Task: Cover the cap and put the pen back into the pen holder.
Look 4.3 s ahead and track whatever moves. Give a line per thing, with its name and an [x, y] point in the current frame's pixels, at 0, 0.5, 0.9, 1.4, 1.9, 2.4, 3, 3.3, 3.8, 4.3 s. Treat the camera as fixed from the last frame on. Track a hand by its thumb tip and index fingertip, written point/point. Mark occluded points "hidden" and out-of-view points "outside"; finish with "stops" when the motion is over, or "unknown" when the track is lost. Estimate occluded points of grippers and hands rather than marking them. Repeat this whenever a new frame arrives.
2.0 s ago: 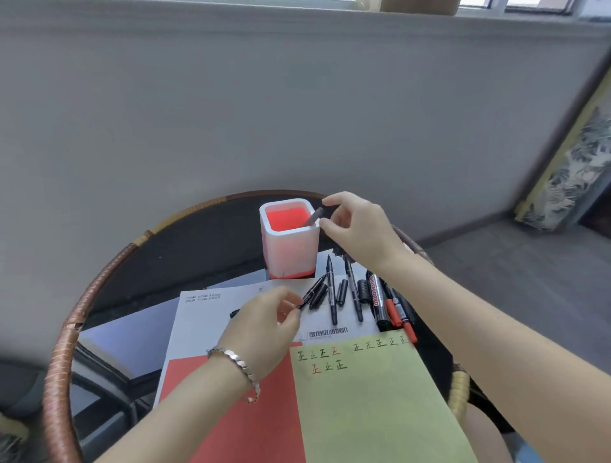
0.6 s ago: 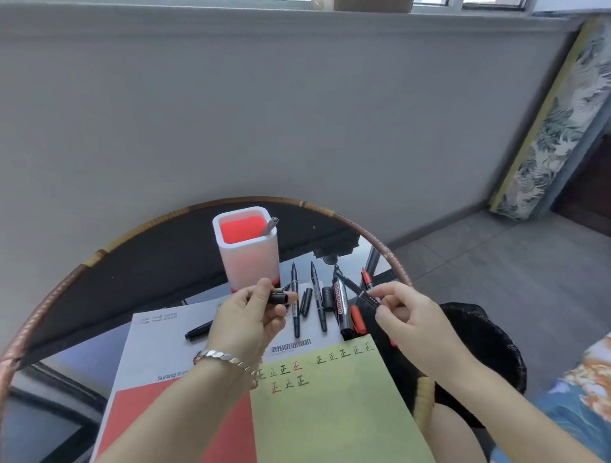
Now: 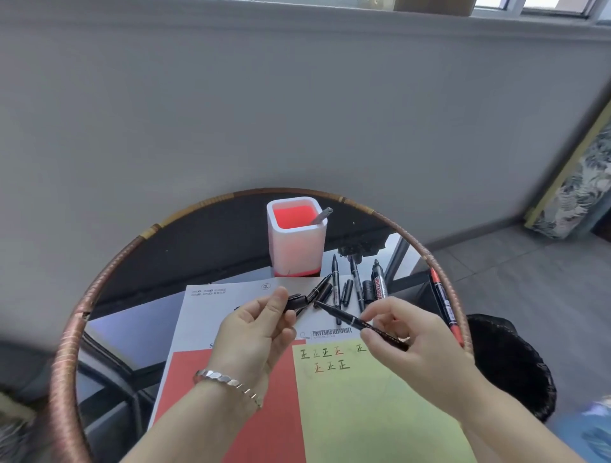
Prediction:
slim black marker: [361, 325] [361, 333] [347, 321] [264, 212] [273, 211] [279, 210] stops
black marker cap: [296, 302] [305, 321] [313, 311] [241, 207] [261, 202] [275, 198] stops
red-tipped marker: [445, 304] [445, 304] [445, 304] [445, 304] [445, 290] [480, 307] [436, 302] [398, 318] [384, 326] [362, 311]
red marker cap: [397, 315] [397, 315] [397, 315] [397, 315] [397, 315] [367, 297] [321, 269] [302, 282] [330, 305] [334, 294]
left hand: [288, 286]/[292, 297] [314, 301]/[318, 320] [332, 302]/[328, 314] [269, 199]/[263, 198] [311, 216]/[299, 186] [403, 314]/[409, 295] [326, 254]/[338, 258] [302, 269]/[307, 266] [337, 296]/[339, 294] [348, 288]/[344, 282]
right hand: [357, 332]/[357, 323] [358, 339]/[348, 325] [345, 330]/[344, 322] [407, 291]/[402, 287] [439, 311]/[426, 287] [464, 323]/[444, 301] [412, 313]/[413, 304] [390, 333]/[380, 312] [379, 335]/[368, 317] [364, 339]/[367, 323]

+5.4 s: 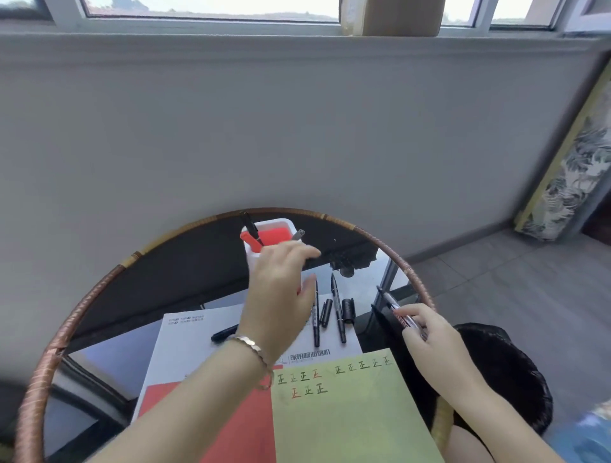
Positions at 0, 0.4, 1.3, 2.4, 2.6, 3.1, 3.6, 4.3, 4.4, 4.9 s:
thick whiteboard marker: [403, 314] [407, 319] [356, 348] [327, 340] [344, 327] [505, 287] hidden hidden hidden hidden
wide black marker cap: [348, 310] [335, 315] [296, 327] [283, 321] [318, 310] [507, 264] hidden hidden hidden hidden
thin black pen: [338, 307] [338, 307] [338, 307] [338, 307] [338, 307] [338, 307] [338, 307] [361, 289] [373, 286] [399, 306]
thin black pen cap: [326, 312] [326, 312] [326, 312] [326, 312] [326, 312] [326, 312] [326, 312] [326, 312] [329, 313] [345, 318]
left hand: [309, 269]/[313, 245] [362, 314]/[362, 288] [294, 316]/[300, 318] [300, 309]/[296, 328] [326, 297]/[323, 309] [385, 299]/[386, 302] [339, 304]/[347, 309] [324, 313]/[325, 304] [331, 309]/[327, 301] [345, 312]/[352, 297]
right hand: [405, 326]/[388, 313] [419, 337]/[399, 325] [348, 357]/[347, 342] [319, 354]/[319, 341] [324, 333]/[319, 327] [495, 283]/[499, 281] [443, 292]/[437, 285] [374, 310]/[367, 307] [390, 307]/[376, 307] [413, 323]/[392, 305]

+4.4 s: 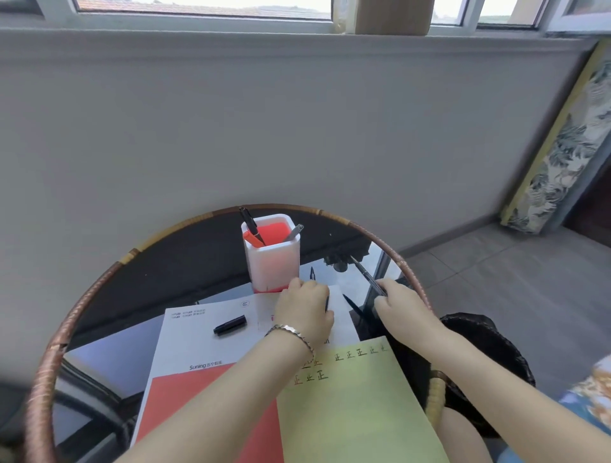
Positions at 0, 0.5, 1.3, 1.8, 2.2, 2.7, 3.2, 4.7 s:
thin black pen: [368, 277] [393, 294] [366, 319] [359, 332] [350, 335] [331, 312] [234, 167] [265, 230]
thin black pen cap: [327, 303] [344, 309] [302, 312] [313, 332] [317, 329] [301, 309] [210, 168] [261, 222]
thin black pen: [312, 274] [312, 274] [312, 274] [312, 274] [312, 274] [413, 318] [364, 283] [371, 306]
left hand: [328, 300]/[324, 292] [342, 303]/[348, 288] [311, 306]/[315, 304] [331, 327]/[337, 329] [333, 332]/[340, 330] [317, 304]/[318, 303] [228, 163]/[228, 156] [298, 303]/[299, 301]
right hand: [384, 297]/[371, 297] [406, 310]/[387, 295] [375, 324]/[366, 328] [361, 335]/[353, 332] [349, 339]/[346, 337] [413, 324]/[413, 312] [367, 297]/[363, 285] [381, 317]/[374, 310]

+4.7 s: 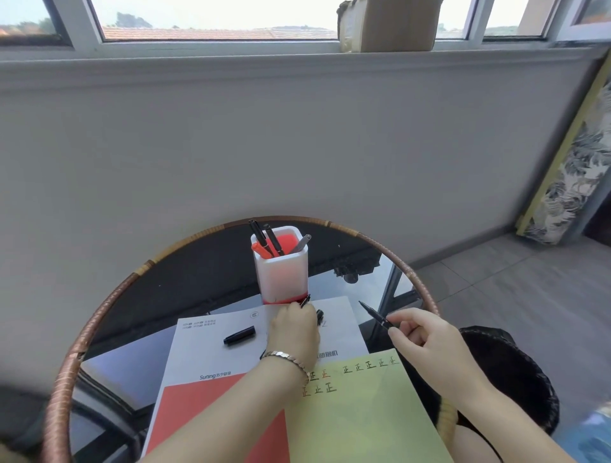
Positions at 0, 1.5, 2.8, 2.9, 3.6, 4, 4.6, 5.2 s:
thin black pen: [379, 318] [336, 358] [255, 207] [267, 222] [293, 240] stops
thin black pen cap: [319, 317] [305, 362] [234, 211] [258, 215] [295, 235] stops
black twin-tip marker: [304, 303] [304, 303] [386, 269] [383, 274] [359, 292] [362, 294] [373, 288] [351, 308]
black marker cap: [240, 336] [240, 336] [240, 336] [240, 336] [240, 334] [255, 319] [277, 324] [293, 329]
left hand: [306, 314]/[306, 313] [325, 364]/[329, 365] [245, 208]/[244, 203] [261, 212]/[258, 207] [243, 326]/[242, 313] [257, 321]/[259, 315] [284, 330]/[288, 322] [306, 328]/[312, 332]
right hand: [388, 329]/[381, 322] [340, 359]/[336, 354] [365, 277]/[369, 275] [363, 280]/[367, 278] [334, 302]/[334, 298] [336, 304]/[337, 300] [354, 291]/[349, 289] [356, 288]/[342, 305]

